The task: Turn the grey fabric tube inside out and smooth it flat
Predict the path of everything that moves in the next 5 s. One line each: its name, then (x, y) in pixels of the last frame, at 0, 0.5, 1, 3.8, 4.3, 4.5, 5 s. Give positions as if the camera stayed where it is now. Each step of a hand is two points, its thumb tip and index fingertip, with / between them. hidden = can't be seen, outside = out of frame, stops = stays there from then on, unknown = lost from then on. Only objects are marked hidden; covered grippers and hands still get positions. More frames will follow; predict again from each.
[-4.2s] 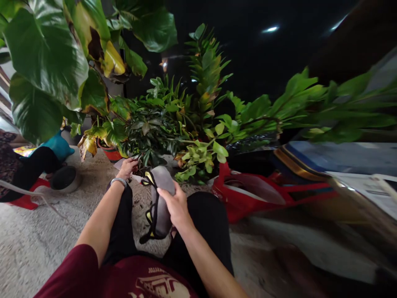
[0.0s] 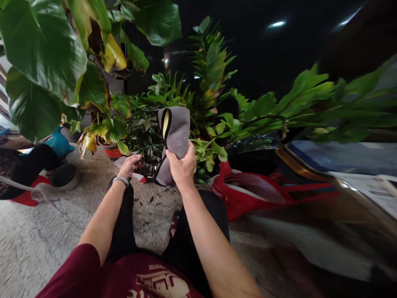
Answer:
grey cloth with black trim: (173, 142) (182, 146) (180, 140) (139, 132) (147, 157) (134, 141) (158, 143)
left hand: (141, 158)/(140, 158) (145, 159)/(142, 160) (143, 159)/(141, 161) (133, 158)/(132, 151) unknown
right hand: (167, 154)/(180, 142) (174, 156)/(190, 146) (168, 151)/(183, 139) (135, 142)/(142, 127) (142, 158)/(146, 144) (134, 150)/(139, 136) (151, 151)/(159, 137)

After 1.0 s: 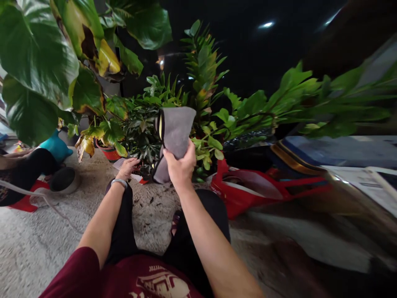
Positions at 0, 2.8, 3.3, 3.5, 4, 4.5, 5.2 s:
grey cloth with black trim: (175, 141) (135, 134) (144, 158) (131, 143) (154, 144) (161, 176) (165, 162)
left hand: (141, 161)/(139, 162) (131, 160)/(129, 153) unknown
right hand: (164, 152)/(178, 140) (132, 144)/(138, 129) (139, 159)/(142, 145) (131, 152)/(136, 138) (148, 152)/(155, 138) (157, 173)/(164, 161) (161, 166)/(173, 154)

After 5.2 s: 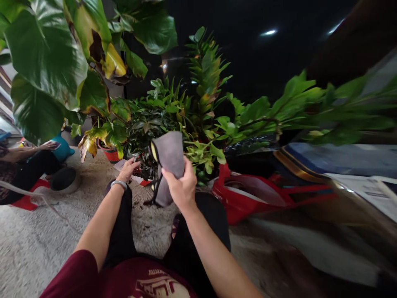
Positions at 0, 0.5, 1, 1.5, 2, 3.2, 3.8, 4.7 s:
grey cloth with black trim: (168, 165) (158, 194) (158, 197) (161, 180) (161, 168) (144, 176) (156, 197) (116, 147)
left hand: (142, 163)/(140, 162) (139, 160)/(140, 159) (141, 163)/(140, 162) (141, 161)/(138, 164) (140, 161)/(137, 164) (118, 154)/(130, 150) (121, 157)/(129, 155) (117, 143)/(111, 139)
right hand: (164, 169)/(176, 156) (157, 185)/(166, 173) (156, 185)/(164, 175) (158, 175)/(166, 167) (158, 166)/(165, 158) (143, 177)/(144, 163) (154, 183)/(158, 176) (157, 152)/(161, 151)

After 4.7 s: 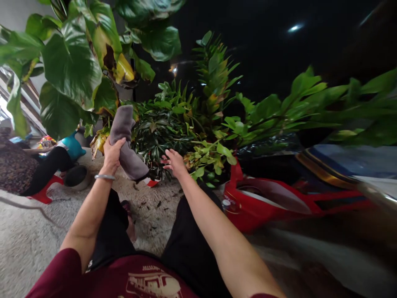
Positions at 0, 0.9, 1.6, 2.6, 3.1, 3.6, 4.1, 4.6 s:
grey cloth with black trim: (125, 143) (140, 167) (137, 142) (164, 164) (160, 165) (156, 165) (137, 162) (132, 153)
left hand: (126, 139)/(120, 136) (143, 160)/(139, 152) (140, 145)/(134, 133) (172, 161)/(176, 148) (165, 165)/(168, 151) (159, 165)/(161, 151) (138, 164)/(134, 151) (134, 156)/(127, 144)
right hand: (164, 150)/(168, 150) (163, 158)/(168, 159) (163, 159)/(167, 161) unknown

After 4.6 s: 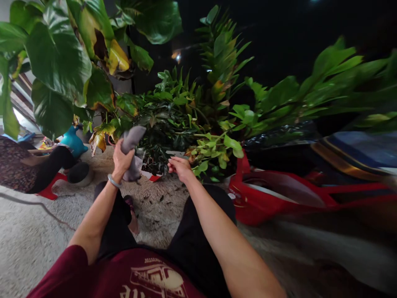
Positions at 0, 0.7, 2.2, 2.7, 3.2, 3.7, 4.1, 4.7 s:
grey cloth with black trim: (131, 150) (138, 170) (130, 137) (138, 129) (153, 136) (160, 160) (161, 163) (141, 172)
left hand: (133, 153)/(125, 141) (135, 167)/(132, 159) (130, 138)/(120, 130) (140, 138)/(131, 124) (154, 144)/(151, 127) (158, 164)/(162, 150) (159, 168)/(165, 155) (140, 175)/(138, 164)

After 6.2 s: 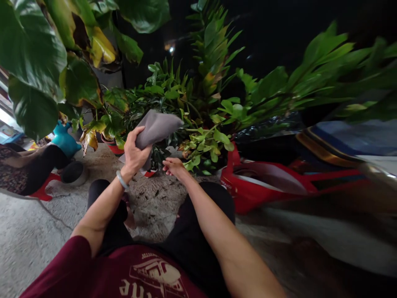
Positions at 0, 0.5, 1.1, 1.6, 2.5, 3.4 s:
grey cloth with black trim: (151, 134) (151, 149) (152, 140) (135, 156) (132, 161) (115, 144)
left hand: (148, 146)/(145, 131) (149, 155)/(148, 141) (148, 151)/(148, 135) (130, 161)/(130, 147) (131, 161)/(127, 151) (114, 152)/(104, 142)

